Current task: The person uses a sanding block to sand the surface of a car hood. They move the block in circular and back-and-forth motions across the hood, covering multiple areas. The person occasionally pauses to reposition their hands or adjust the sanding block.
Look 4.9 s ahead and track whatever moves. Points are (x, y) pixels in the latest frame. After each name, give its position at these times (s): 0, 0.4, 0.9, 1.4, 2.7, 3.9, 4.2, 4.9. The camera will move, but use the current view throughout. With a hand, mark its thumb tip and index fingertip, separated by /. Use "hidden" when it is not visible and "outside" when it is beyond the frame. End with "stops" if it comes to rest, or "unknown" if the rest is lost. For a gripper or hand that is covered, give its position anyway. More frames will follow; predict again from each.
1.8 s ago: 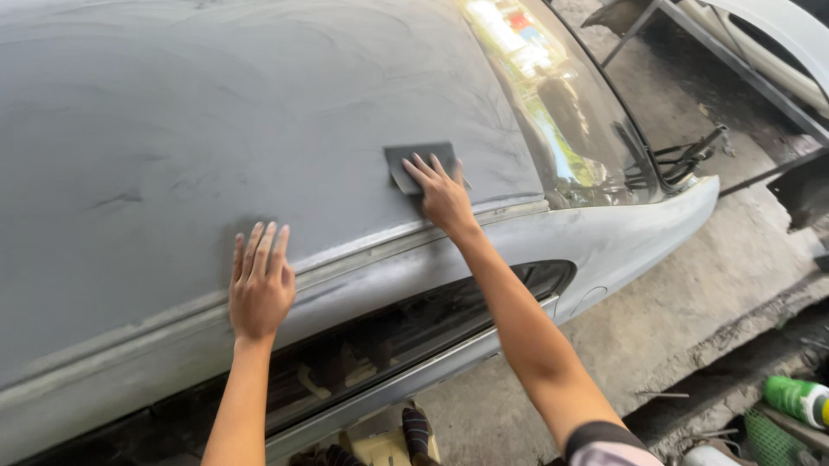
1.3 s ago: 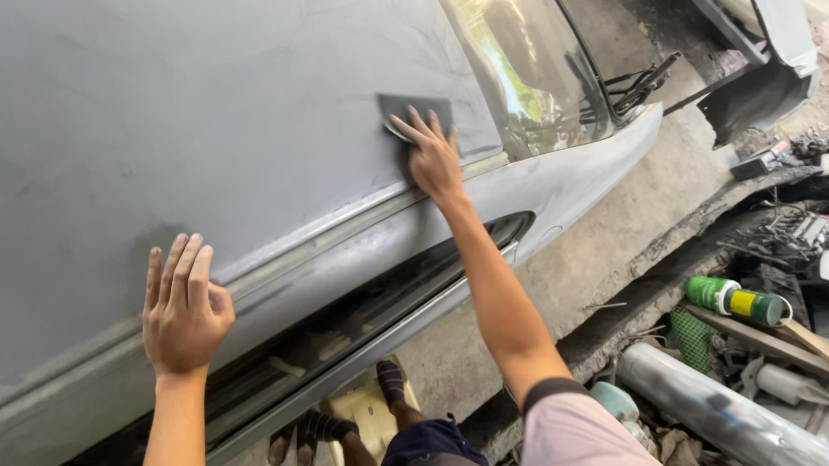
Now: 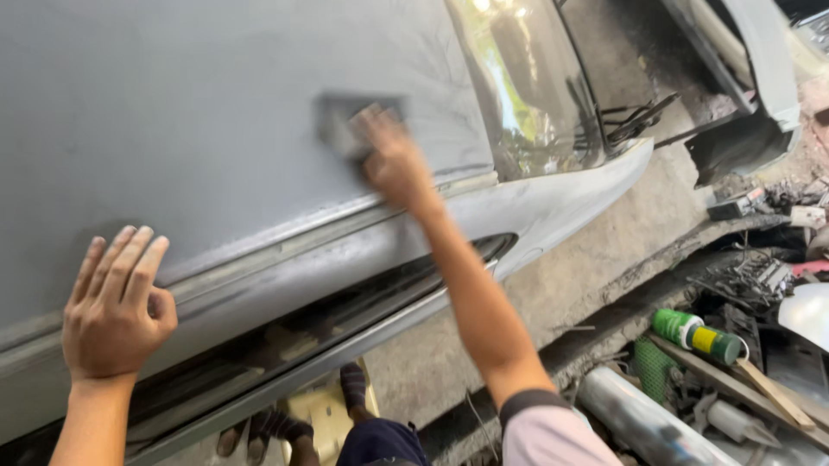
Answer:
dark gray folded sandpaper: (361, 123) (347, 149) (368, 139) (390, 69) (385, 106) (330, 64) (373, 78) (431, 35)
left hand: (142, 280)/(161, 241) (135, 281)/(160, 246) (358, 220)/(355, 188) (353, 232)/(364, 200) (344, 223)/(363, 195) (341, 231)/(364, 200) (345, 234)/(366, 202) (349, 230)/(368, 197)
right hand: (377, 161)/(356, 121) (366, 185)/(362, 149) (386, 177)/(376, 139) (392, 104)/(389, 71) (399, 149)/(397, 118) (341, 104)/(332, 66) (372, 112)/(363, 86) (412, 59)/(416, 35)

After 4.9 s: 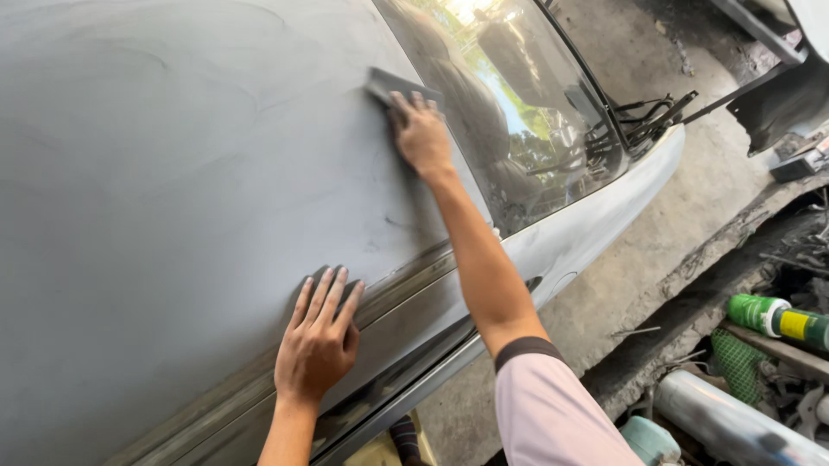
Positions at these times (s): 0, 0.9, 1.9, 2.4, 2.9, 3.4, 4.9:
dark gray folded sandpaper: (402, 92) (393, 84) (410, 115) (378, 131) (339, 149) (331, 161) (372, 95)
right hand: (387, 120)/(386, 95) (373, 103)/(379, 80) (393, 129)/(402, 107) (371, 157)/(369, 127) (342, 178)/(336, 147) (335, 197)/(329, 163) (357, 105)/(365, 86)

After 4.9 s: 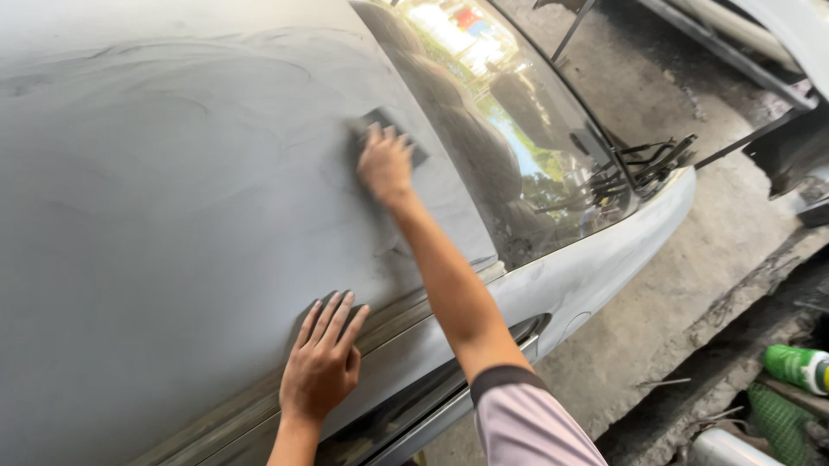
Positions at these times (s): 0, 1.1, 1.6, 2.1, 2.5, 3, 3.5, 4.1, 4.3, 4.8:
dark gray folded sandpaper: (389, 138) (380, 161) (380, 168) (343, 177) (375, 193) (384, 216) (437, 203) (415, 251) (451, 225) (462, 222)
right hand: (374, 147)/(382, 131) (357, 160)/(371, 142) (355, 167)/(368, 151) (337, 182)/(348, 158) (360, 194)/(373, 173) (368, 225)/(384, 201) (407, 208)/(426, 196) (401, 251)/(417, 231) (422, 236)/(437, 224) (425, 219)/(444, 204)

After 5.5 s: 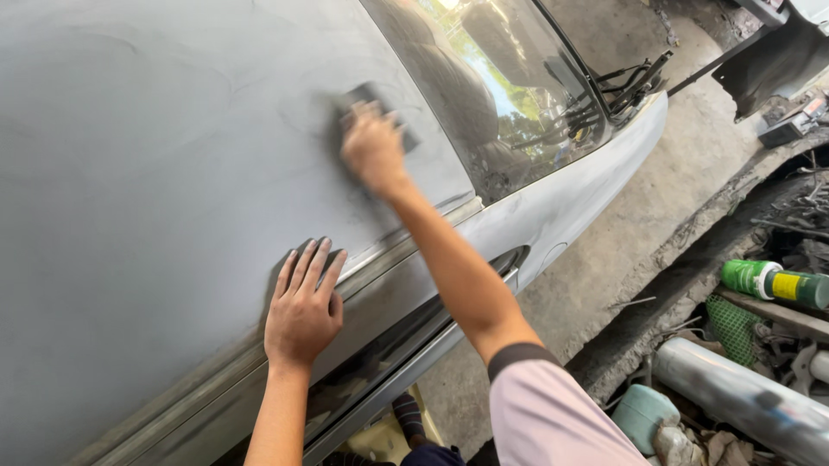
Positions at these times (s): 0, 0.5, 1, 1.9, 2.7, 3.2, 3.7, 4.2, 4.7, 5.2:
dark gray folded sandpaper: (370, 119) (410, 108) (399, 106) (344, 85) (370, 69) (355, 81) (342, 91) (303, 98) (291, 76) (299, 48)
left hand: (328, 288)/(341, 252) (329, 289)/(341, 252) (330, 289)/(341, 252) (327, 293)/(338, 252) (325, 295)/(337, 253) (325, 293)/(334, 248) (329, 294)/(336, 250) (329, 299)/(336, 253) (326, 307)/(338, 260) (330, 301)/(338, 255)
right hand: (353, 128)/(362, 115) (378, 115)/(395, 106) (364, 106)/(378, 89) (314, 82)/(325, 73) (328, 62)/(349, 46) (323, 74)/(336, 54) (315, 89)/(327, 71) (284, 101)/(292, 75) (276, 78)/(286, 52) (278, 61)/(289, 40)

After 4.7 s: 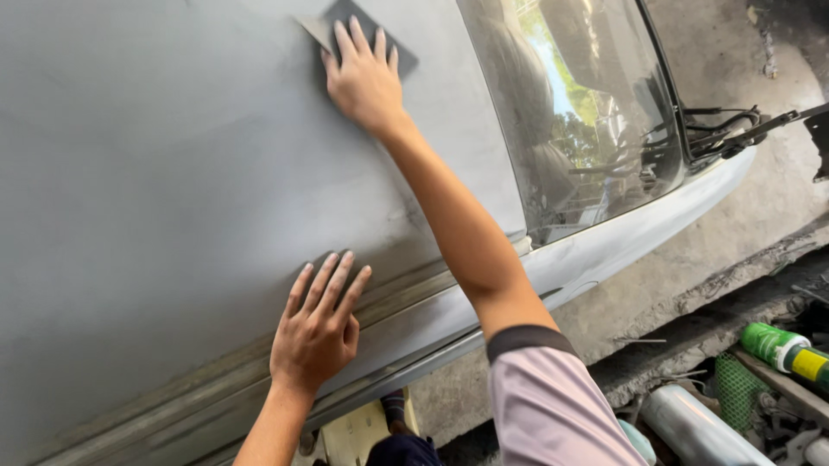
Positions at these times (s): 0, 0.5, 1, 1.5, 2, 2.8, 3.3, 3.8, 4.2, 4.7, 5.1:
dark gray folded sandpaper: (356, 41) (371, 11) (408, 18) (429, 84) (339, 107) (366, 183) (336, 197) (440, 170) (400, 80) outside outside
left hand: (344, 313)/(366, 268) (348, 307)/(367, 262) (350, 301)/(369, 257) (349, 293)/(364, 251) (346, 285)/(360, 244) (364, 268)/(379, 234) (345, 208)/(352, 161) (462, 208)/(479, 175) (417, 128)/(440, 96) (408, 48)/(426, 16) (413, 10)/outside
right hand: (339, 42)/(356, 12) (346, 23)/outside (374, 15)/outside (390, 90)/(408, 64) (318, 125)/(321, 89) (398, 208)/(402, 194) (382, 223)/(378, 200) (500, 194)/(525, 163) (500, 212)/(526, 177) (503, 223)/(528, 187) (505, 227)/(529, 189)

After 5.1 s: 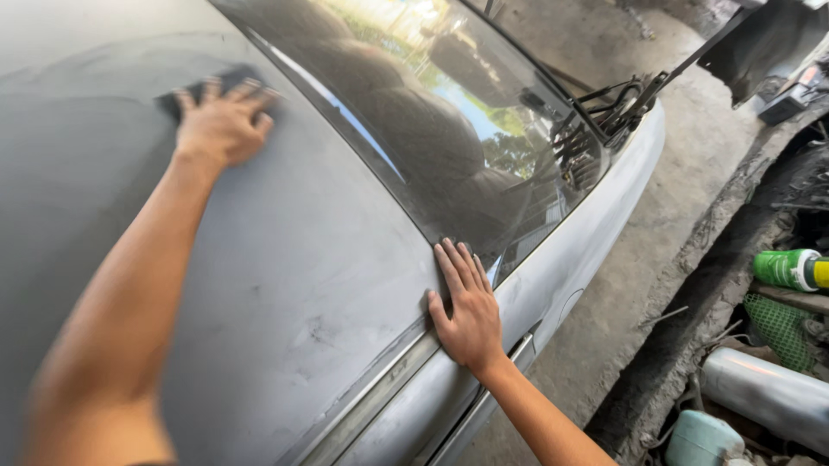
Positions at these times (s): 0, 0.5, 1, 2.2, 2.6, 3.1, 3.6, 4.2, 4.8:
dark gray folded sandpaper: (215, 100) (277, 136) (343, 223) (288, 253) (239, 255) (236, 258) (145, 288) (242, 341) (251, 318)
left hand: (268, 122)/(272, 93) (316, 172)/(330, 143) (350, 261)/(373, 236) (333, 271)/(343, 232) (298, 265)/(296, 227) (297, 270)/(294, 233) (212, 280)/(203, 241) (298, 352)/(290, 309) (308, 346)/(308, 309)
right hand: (432, 295)/(441, 246) (430, 294)/(439, 245) (423, 289)/(435, 243) (440, 268)/(436, 234) (443, 261)/(435, 232) (437, 260)/(431, 231) (434, 260)/(430, 232) (428, 252)/(425, 223) (356, 336)/(339, 304)

